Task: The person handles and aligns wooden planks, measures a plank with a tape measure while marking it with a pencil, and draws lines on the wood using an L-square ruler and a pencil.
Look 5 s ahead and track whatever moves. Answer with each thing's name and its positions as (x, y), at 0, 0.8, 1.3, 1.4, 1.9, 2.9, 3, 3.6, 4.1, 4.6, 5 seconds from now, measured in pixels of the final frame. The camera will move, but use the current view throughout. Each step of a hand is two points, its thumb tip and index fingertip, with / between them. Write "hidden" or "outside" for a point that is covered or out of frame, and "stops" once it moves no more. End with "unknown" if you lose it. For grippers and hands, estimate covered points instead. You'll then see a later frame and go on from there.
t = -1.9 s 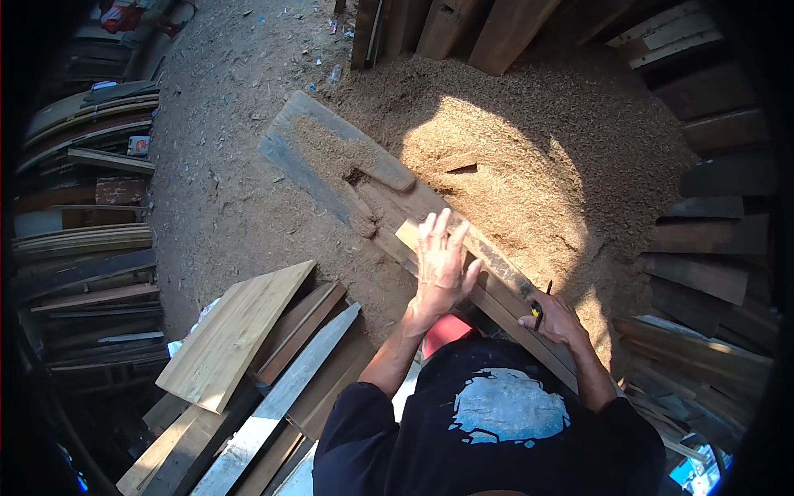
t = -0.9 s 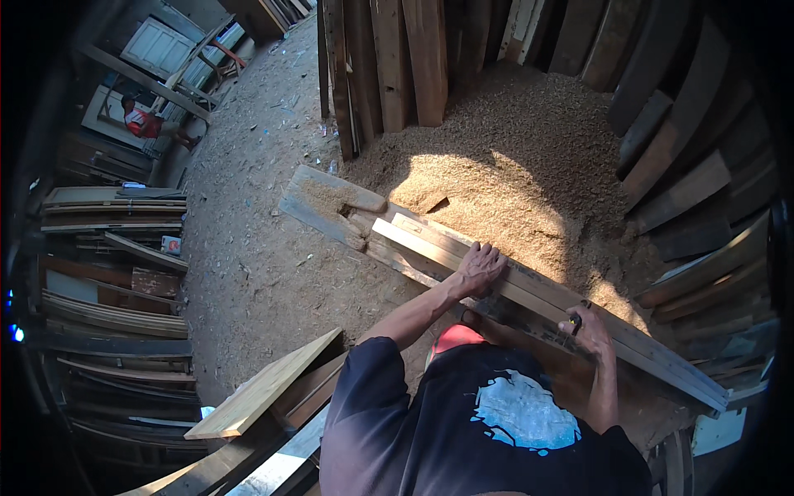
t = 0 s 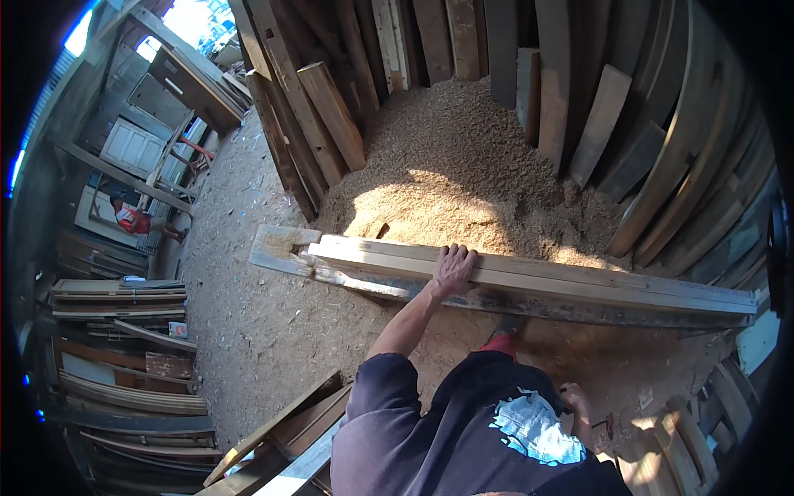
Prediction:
yellow and black tape measure: (564, 394) (577, 400) (617, 429) (629, 430) (672, 398) (738, 340) (743, 330) (743, 312) stops
left hand: (468, 287)/(466, 258) (597, 306)/(623, 289) (650, 304)/(669, 289) (654, 304)/(672, 288) (696, 312)/(709, 297) (725, 318)/(732, 295) (727, 318)/(732, 296) (731, 318)/(734, 300) stops
right hand: (558, 394)/(557, 394) (580, 391)/(572, 401) (620, 420)/(610, 431) (634, 421)/(625, 431) (674, 391)/(668, 397) (738, 336)/(737, 343) (743, 327)/(742, 331) (743, 310)/(746, 310) stops

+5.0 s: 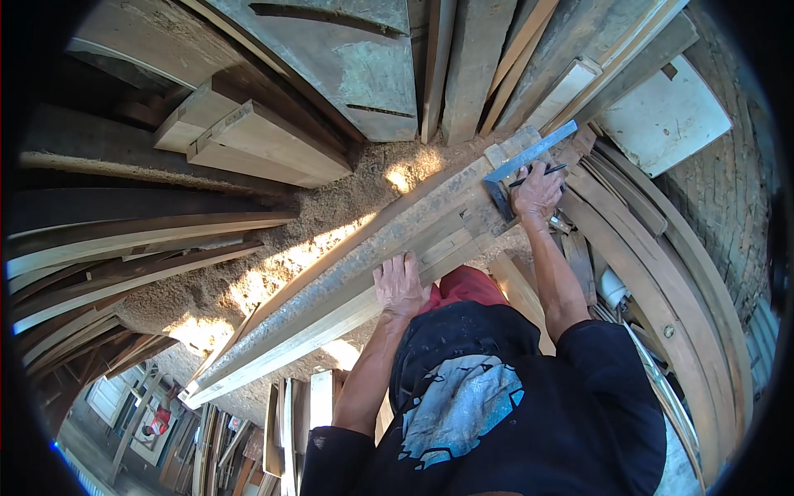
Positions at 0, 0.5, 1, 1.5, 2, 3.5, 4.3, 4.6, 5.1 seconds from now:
yellow and black tape measure: (524, 176) (523, 174) (534, 180) (540, 191) stops
black marking pencil: (537, 175) (536, 173) (555, 174) hidden hidden hidden hidden hidden (489, 259)
metal L-square ruler with black handle: (526, 155) (526, 155) (526, 155) (526, 155) (526, 155) (526, 155) (527, 158) (537, 163) (428, 214)
left hand: (428, 284)/(413, 255) (425, 283)/(411, 252) (424, 282)/(411, 251) (426, 280)/(413, 253) (427, 279)/(412, 250) (443, 274)/(442, 225) (456, 266)/(470, 235) (450, 266)/(464, 241) (452, 273)/(456, 244)
right hand: (524, 169)/(536, 167) (523, 167)/(535, 165) (538, 161)/(549, 163) (489, 152)/(489, 172) (473, 165)/(476, 180) (537, 175)/(545, 162) (498, 201)/(510, 190) (534, 215)/(539, 209) (475, 268)/(470, 264)

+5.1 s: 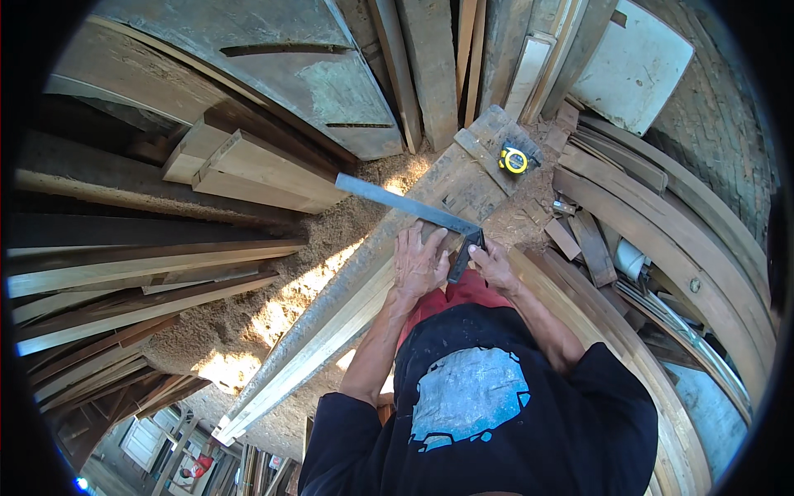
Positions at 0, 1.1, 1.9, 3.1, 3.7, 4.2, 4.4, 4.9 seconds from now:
black marking pencil: (481, 239) (476, 236) (473, 236) (507, 170) (526, 199) (476, 242) (470, 241) (477, 238)
metal L-square ruler with black handle: (413, 207) (418, 191) (417, 191) (465, 119) (471, 143) (416, 205) (414, 196) (417, 191)
left hand: (447, 259)/(443, 228) (452, 265)/(461, 229) (451, 264)/(461, 229) (444, 255)/(451, 223) (445, 255)/(452, 225) (453, 266)/(444, 232) (449, 268)/(450, 233) (453, 265)/(460, 233)
right hand: (469, 250)/(464, 248) (455, 246)/(454, 238) (455, 245)/(455, 243) (487, 177)/(486, 180) (505, 204)/(505, 207) (459, 253)/(454, 248) (452, 250)/(448, 245) (456, 247)/(454, 240)

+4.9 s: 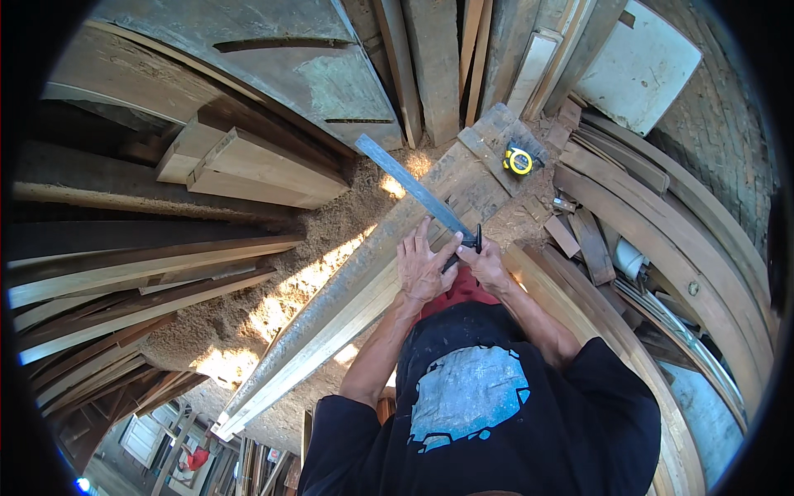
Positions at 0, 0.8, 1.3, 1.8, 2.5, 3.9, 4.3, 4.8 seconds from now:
black marking pencil: (479, 239) (478, 239) (474, 241) (476, 240) (481, 235) (491, 215) (540, 230) (514, 234)
metal L-square ruler with black handle: (419, 192) (419, 193) (418, 194) (419, 192) (420, 192) (377, 241) (446, 205) (461, 253)
left hand: (454, 266)/(463, 234) (455, 266)/(463, 234) (452, 266)/(462, 237) (453, 268)/(462, 235) (454, 267)/(463, 236) (382, 250)/(378, 239) (377, 203)/(379, 207) (419, 235)/(413, 236)
right hand: (457, 248)/(455, 240) (458, 249)/(456, 244) (457, 250)/(453, 245) (458, 249)/(454, 244) (463, 245)/(466, 244) (477, 220)/(482, 209) (526, 228)/(524, 226) (502, 233)/(504, 228)

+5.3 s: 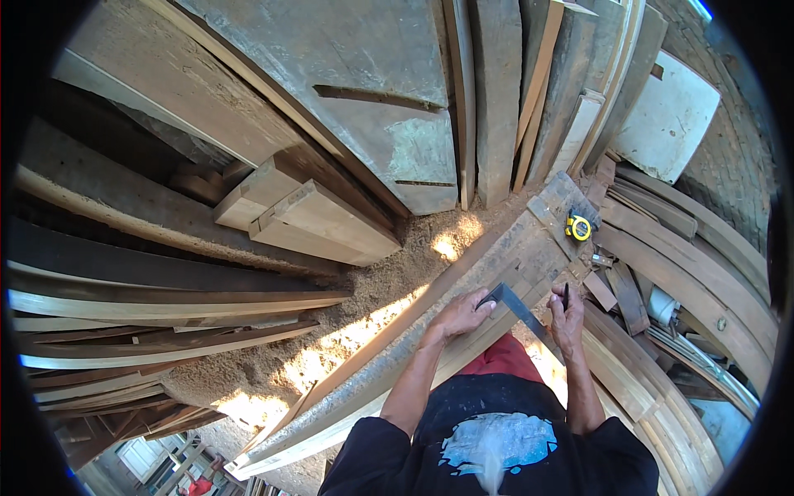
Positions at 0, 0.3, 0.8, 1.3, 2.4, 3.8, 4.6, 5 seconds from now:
black marking pencil: (566, 298) (566, 296) (539, 313) (538, 307) (579, 301) (543, 331) (549, 299) (548, 296)
metal L-square ruler with black handle: (521, 310) (525, 315) (526, 302) (527, 300) (529, 303) (525, 310) (542, 305) (542, 307)
left hand: (494, 303)/(489, 294) (492, 301)/(488, 297) (500, 291)/(496, 290) (499, 287)/(497, 289) (500, 287)/(496, 285) (496, 313)/(485, 313) (470, 352)/(487, 322) (473, 351)/(490, 324)
right hand: (556, 295)/(556, 291) (552, 295)/(555, 288) (531, 317)/(537, 302) (532, 312)/(539, 297) (577, 296)/(571, 290) (539, 336)/(536, 335) (533, 294)/(534, 308) (535, 295)/(533, 306)

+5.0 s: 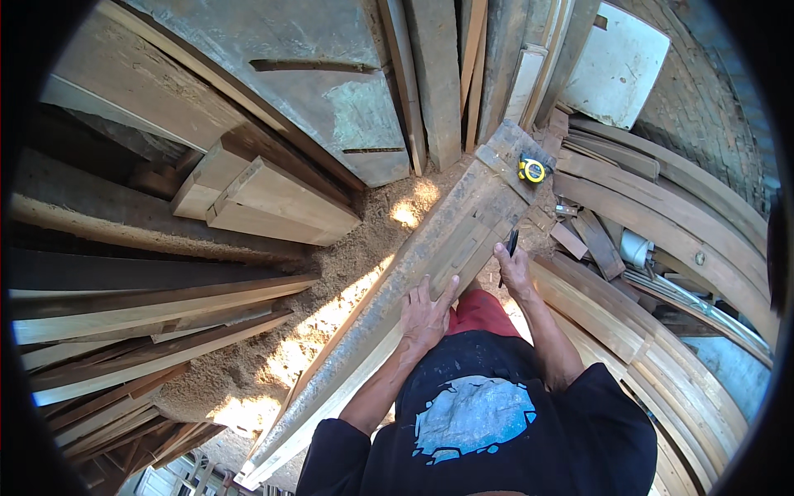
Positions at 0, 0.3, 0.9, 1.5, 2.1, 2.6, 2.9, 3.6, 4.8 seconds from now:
black marking pencil: (512, 243) (515, 242) (509, 234) (547, 235) (545, 241) (587, 206) (581, 214) (481, 264) hidden
metal L-square ruler with black handle: (507, 254) (510, 253) (505, 248) (547, 242) (544, 246) (585, 210) (579, 218) (480, 228) (375, 283)
left hand: (446, 309)/(457, 277) (447, 308)/(458, 277) (442, 307)/(452, 272) (436, 304)/(443, 269) stops
right hand: (498, 243)/(499, 256) (499, 243)/(505, 259) (495, 239)/(504, 255) (534, 238)/(538, 251) (533, 243)/(536, 257) (574, 204)/(573, 217) (566, 211)/(567, 214) (468, 272)/(477, 260) (389, 318)/(398, 300)

